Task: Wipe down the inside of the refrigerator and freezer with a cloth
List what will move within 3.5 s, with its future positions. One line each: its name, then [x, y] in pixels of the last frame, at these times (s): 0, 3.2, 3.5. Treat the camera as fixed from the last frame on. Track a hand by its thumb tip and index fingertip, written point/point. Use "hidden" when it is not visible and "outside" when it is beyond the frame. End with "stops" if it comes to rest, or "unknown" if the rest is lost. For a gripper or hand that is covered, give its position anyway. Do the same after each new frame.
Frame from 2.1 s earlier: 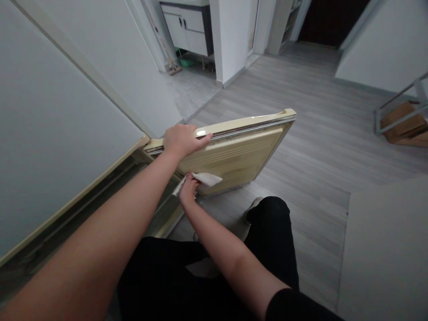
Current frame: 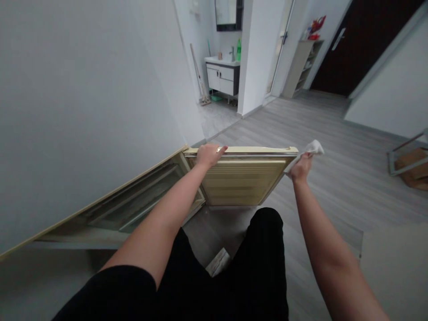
white cleaning cloth: [309, 152] outside outside
lower refrigerator door with cream trim: [241, 177] [136, 239] [136, 229]
left hand: [227, 144]/[218, 151] [99, 266]/[82, 267] [72, 248]/[66, 252]
right hand: [302, 153]/[296, 149] [174, 310]/[183, 297] [167, 302]/[175, 294]

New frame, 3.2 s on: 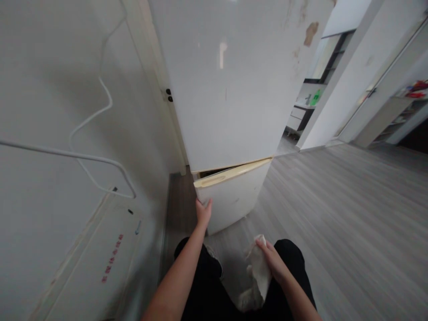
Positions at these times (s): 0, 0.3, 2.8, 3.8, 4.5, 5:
white cleaning cloth: [258, 269] [251, 261] [227, 208] [226, 217] [234, 228] [230, 224]
lower refrigerator door with cream trim: [233, 194] [231, 190] [240, 182] stops
left hand: [210, 199]/[201, 196] [202, 184]/[194, 185] [225, 208]/[223, 211] [218, 206]/[218, 211] [223, 208]/[222, 214] [226, 208]/[225, 215]
right hand: [257, 238]/[253, 242] [252, 232]/[247, 237] [227, 221]/[225, 222] [235, 209]/[233, 217] unknown

